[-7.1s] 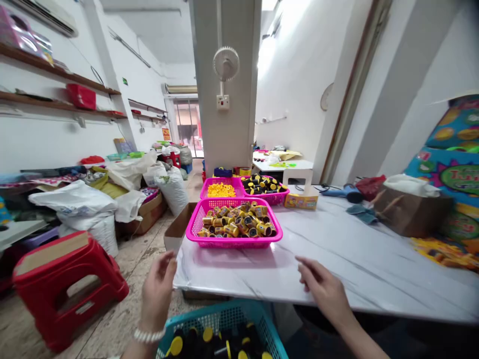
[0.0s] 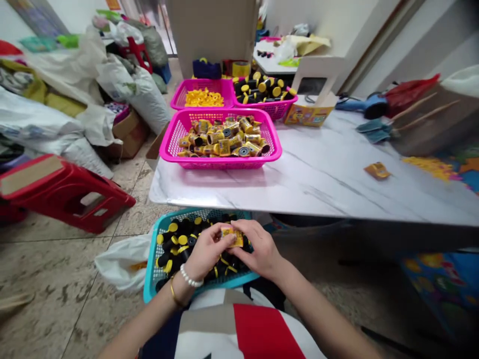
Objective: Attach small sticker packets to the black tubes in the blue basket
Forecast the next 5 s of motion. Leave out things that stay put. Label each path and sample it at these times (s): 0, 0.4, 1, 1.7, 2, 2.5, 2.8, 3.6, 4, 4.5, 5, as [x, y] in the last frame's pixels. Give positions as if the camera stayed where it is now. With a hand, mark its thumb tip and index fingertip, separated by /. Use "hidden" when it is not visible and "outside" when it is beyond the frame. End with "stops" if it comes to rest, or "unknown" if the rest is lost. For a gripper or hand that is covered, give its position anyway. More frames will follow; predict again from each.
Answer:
yellow and pink stack of sticker packets: [233, 237] [216, 246] [215, 263] [214, 257] [206, 245] [231, 225] [258, 203] [278, 187] [275, 185] [283, 179] [265, 184]
left hand: [235, 234]/[236, 229] [214, 253]/[212, 239] [217, 270]/[216, 256] [218, 261]/[220, 255] [208, 243]/[210, 238] [234, 229]/[233, 220] [259, 199]/[254, 183] [207, 251]/[210, 244] [211, 250]/[214, 244] [211, 251]/[214, 245] [211, 254]/[213, 247]
right hand: [234, 247]/[232, 223] [218, 256]/[214, 236] [223, 270]/[217, 261] [222, 264]/[227, 268] [239, 251]/[243, 254] [271, 234]/[272, 213] [260, 202]/[255, 192] [288, 197]/[278, 194] [284, 195]/[279, 189] [288, 188]/[283, 184] [260, 198]/[264, 186]

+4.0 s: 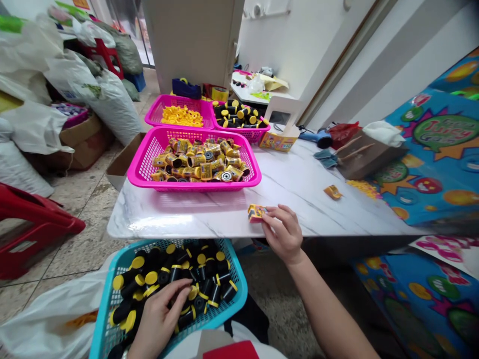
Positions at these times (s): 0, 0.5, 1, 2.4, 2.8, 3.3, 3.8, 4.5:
yellow and pink stack of sticker packets: [257, 212] [263, 205] [247, 211] [250, 209] [251, 208] [242, 212] [246, 211] [247, 215]
single yellow sticker packet: hidden hidden hidden [197, 292] [187, 293] stops
left hand: [188, 293]/[191, 284] [189, 294]/[192, 285] [188, 298]/[191, 288] [197, 281]/[198, 282] [188, 281]/[190, 283] [185, 280]/[186, 282] [184, 284]/[185, 284] [178, 292]/[181, 285]
right hand: [266, 221]/[262, 217] [268, 214]/[264, 211] [242, 225]/[246, 212] [242, 215]/[253, 197] [249, 209]/[257, 199] [231, 219]/[236, 208] [237, 222]/[241, 211] [189, 288]/[193, 300]

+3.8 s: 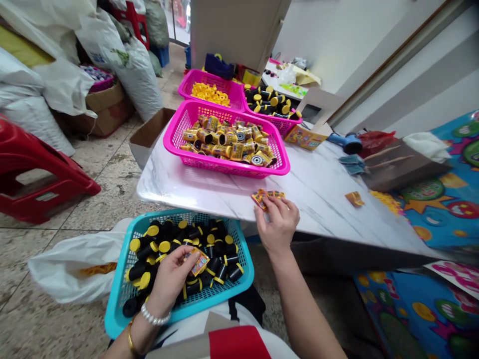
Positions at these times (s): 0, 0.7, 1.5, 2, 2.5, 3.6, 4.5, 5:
single yellow sticker packet: [199, 262] [202, 262] [194, 274] [187, 290] [190, 282] [189, 275] [184, 282] [190, 276]
black tube with yellow cap: hidden hidden hidden hidden hidden [202, 271] [192, 281] [192, 275]
left hand: [201, 253]/[200, 255] [196, 259]/[197, 254] [188, 284]/[190, 279] [186, 299]/[187, 297] [185, 277]/[187, 277] [186, 271]/[187, 269] [196, 285]/[197, 272] [196, 277]/[198, 269]
right hand: [258, 207]/[263, 198] [205, 258]/[207, 270] [201, 273]/[203, 283] [193, 296]/[195, 304] [200, 245]/[191, 239] [208, 274]/[195, 262] [203, 287]/[196, 268] [198, 285]/[198, 271]

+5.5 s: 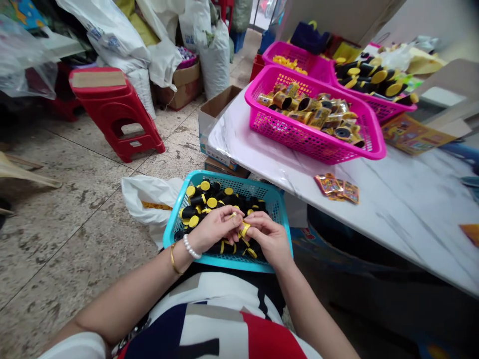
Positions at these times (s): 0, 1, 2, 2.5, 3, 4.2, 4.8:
single yellow sticker packet: [239, 225] [234, 221] [234, 231] [355, 105] hidden hidden hidden
black tube with yellow cap: [242, 228] [236, 221] [237, 233] [357, 106] hidden hidden hidden
single yellow sticker packet: hidden hidden hidden hidden hidden [252, 205] [239, 231]
left hand: [245, 218]/[243, 220] [239, 215]/[235, 225] [236, 212]/[236, 232] [243, 220]/[241, 223] [244, 220]/[240, 224] [245, 216]/[245, 211] [240, 217]/[232, 234]
right hand: [247, 230]/[246, 222] [240, 233]/[240, 225] [233, 240]/[233, 229] [350, 122]/[355, 96] [263, 209]/[262, 203] [263, 210]/[258, 206] [240, 218]/[239, 220]

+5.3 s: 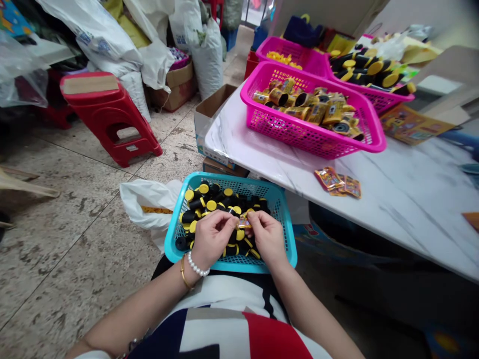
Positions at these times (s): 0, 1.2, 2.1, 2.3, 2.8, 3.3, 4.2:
single yellow sticker packet: [243, 223] [235, 221] [236, 219] [237, 220] [244, 221] [239, 228] [244, 234]
black tube with yellow cap: hidden hidden [256, 224] [254, 224] [253, 223] [242, 229] [246, 235]
left hand: [238, 218]/[237, 223] [237, 224]/[236, 224] [235, 217]/[233, 218] [238, 219]/[236, 220] [237, 218]/[236, 215] [251, 230]/[250, 223] [246, 227]/[248, 226]
right hand: [249, 211]/[246, 222] [245, 222]/[240, 229] [258, 228]/[258, 205] [253, 230]/[249, 215] [250, 225]/[250, 217] [247, 239]/[249, 225] [251, 236]/[250, 228]

